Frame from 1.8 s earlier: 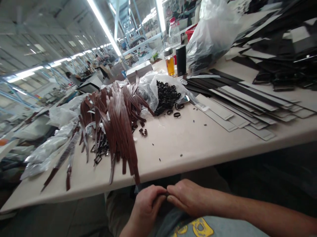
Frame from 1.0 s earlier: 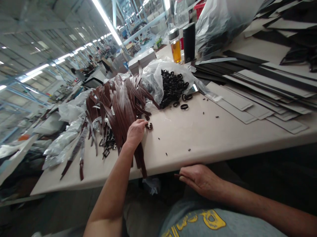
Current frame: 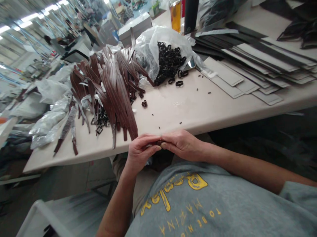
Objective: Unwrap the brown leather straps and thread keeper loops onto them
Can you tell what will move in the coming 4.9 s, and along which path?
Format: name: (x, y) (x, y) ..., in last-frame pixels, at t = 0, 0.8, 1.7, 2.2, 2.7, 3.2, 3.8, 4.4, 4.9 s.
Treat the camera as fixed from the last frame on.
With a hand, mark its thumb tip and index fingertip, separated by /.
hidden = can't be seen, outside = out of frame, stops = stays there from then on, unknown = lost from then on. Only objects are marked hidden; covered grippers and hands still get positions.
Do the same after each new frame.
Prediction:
brown leather strap in plastic sleeve: (163, 141) (158, 149) (159, 153) (160, 154) (159, 154) (157, 157) (155, 158) (120, 159) (67, 184)
small brown keeper loop: (159, 141) (155, 149) (154, 154) (153, 154) (152, 154) (162, 158) (163, 158) hidden hidden
left hand: (161, 147)/(160, 138) (154, 151)/(156, 146) (153, 157)/(152, 152) (153, 157)/(152, 152) (152, 156)/(151, 152) (160, 161)/(160, 156) (160, 161)/(160, 157) (115, 152)/(120, 144) (112, 153)/(119, 148)
right hand: (159, 145)/(161, 149) (160, 152)/(160, 152) (164, 159)/(168, 160) (164, 160)/(171, 160) (165, 162)/(168, 157) (161, 164)/(167, 164) (165, 164)/(171, 164) (170, 157)/(177, 161) (141, 166)/(153, 167)

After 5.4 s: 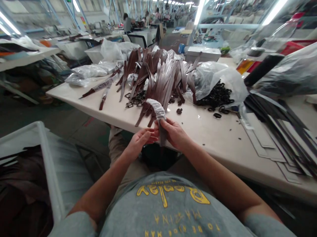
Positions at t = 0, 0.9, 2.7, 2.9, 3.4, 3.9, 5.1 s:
brown leather strap in plastic sleeve: (159, 113) (153, 115) (100, 83) stops
brown leather strap: hidden hidden (124, 72) (121, 78) (158, 135) (172, 127) (234, 159)
left hand: (149, 131)/(155, 130) (152, 128)/(152, 127) (119, 81)/(119, 83) (125, 90)/(126, 92) (175, 164)/(174, 165) unknown
right hand: (159, 118)/(156, 122) (151, 122)/(146, 125) (185, 136)/(182, 132) (182, 133)/(178, 131) (152, 122)/(148, 129) (185, 131)/(184, 141) (239, 163)/(223, 154)

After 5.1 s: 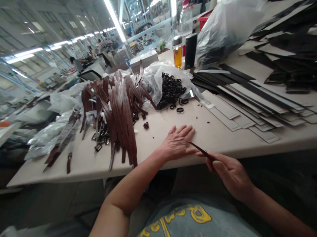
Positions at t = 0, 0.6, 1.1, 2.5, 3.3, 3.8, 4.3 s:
brown leather strap: (208, 156) (197, 160) (190, 169) (153, 165) (171, 174) (173, 170) (172, 175)
clear plastic sleeve: hidden hidden hidden (144, 162) (148, 141) (152, 140) (154, 140)
left hand: (196, 149)/(193, 130) (163, 141)/(163, 134) (136, 132)/(136, 133) (152, 188)/(160, 187) (148, 151)/(150, 152) (152, 150)/(156, 148) (152, 149)/(156, 147)
right hand: (212, 161)/(198, 154) (196, 165)/(191, 158) (184, 178)/(180, 169) (146, 177)/(152, 177) (169, 185)/(180, 204) (169, 179)/(177, 198) (169, 183)/(177, 207)

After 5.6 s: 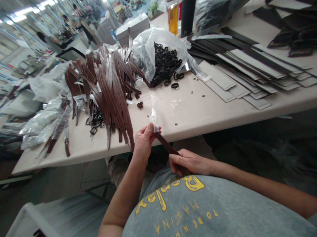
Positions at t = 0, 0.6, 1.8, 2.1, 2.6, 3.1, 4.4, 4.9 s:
brown leather strap: (169, 147) (168, 145) (163, 140) (156, 150) (147, 150) (139, 149) (154, 156) (147, 152)
clear plastic sleeve: (154, 114) (149, 116) (151, 119) (120, 129) (131, 141) (121, 142) (152, 153) (147, 152)
left hand: (152, 123)/(156, 127) (151, 130)/(154, 132) (160, 139)/(165, 139) (141, 143)/(145, 143) (144, 148)/(151, 143) (140, 156)/(145, 151) (140, 150)/(142, 145) (130, 147)/(132, 144)
right hand: (166, 156)/(176, 173) (168, 151)/(175, 171) (160, 149)/(164, 163) (169, 157)/(172, 165) (158, 160)/(166, 167) (152, 160)/(162, 166) (157, 160)/(165, 167) (159, 162)/(165, 168)

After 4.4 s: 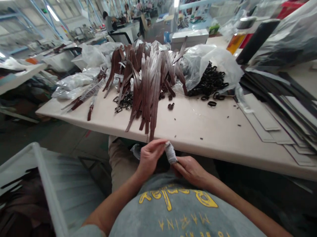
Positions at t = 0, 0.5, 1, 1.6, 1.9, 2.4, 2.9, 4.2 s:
brown leather strap: (172, 157) (167, 151) (171, 153) (175, 159) (170, 155) (177, 157) (174, 159) (184, 166)
clear plastic sleeve: (170, 153) (167, 151) (173, 155) (185, 166) (184, 164) hidden hidden hidden
left hand: (163, 145)/(165, 142) (157, 138)/(157, 137) (169, 148)/(167, 147) (152, 149)/(154, 139) (161, 144)/(158, 144) (174, 154)/(171, 161) (178, 160)/(175, 165) (169, 108)/(172, 107)
right hand: (172, 162)/(175, 172) (173, 164)/(176, 173) (177, 162)/(179, 173) (190, 167)/(192, 180) (186, 164)/(177, 161) (180, 163)/(181, 161) (175, 165)/(179, 168) (186, 167)/(189, 175)

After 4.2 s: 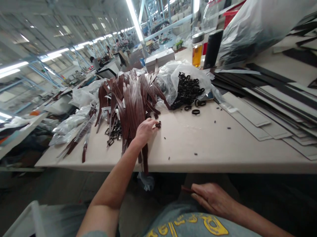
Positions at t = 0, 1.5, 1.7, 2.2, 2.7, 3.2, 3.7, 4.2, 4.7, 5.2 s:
brown leather strap: (189, 190) (168, 167) (167, 169) (172, 169) (170, 173) (169, 176) (166, 176) (169, 180) (164, 170) (257, 157)
small brown keeper loop: (157, 123) (159, 167) (158, 167) (166, 167) (170, 174) (172, 177) (174, 181) (168, 179) (160, 166) hidden
left hand: (156, 128)/(158, 126) (157, 164)/(159, 165) (159, 164)/(158, 169) (165, 169)/(166, 162) (170, 177)/(169, 172) (174, 182)/(170, 176) (172, 184)/(169, 177) (168, 181)/(168, 174) (163, 186)/(161, 161) (181, 193)/(181, 188)
right hand: (191, 193)/(198, 202) (172, 172)/(176, 176) (171, 175)/(175, 178) (174, 174)/(177, 177) (171, 181)/(175, 182) (171, 185)/(177, 185) (172, 187)/(177, 189) (176, 189)/(182, 189) (173, 181)/(175, 186) (287, 156)/(286, 155)

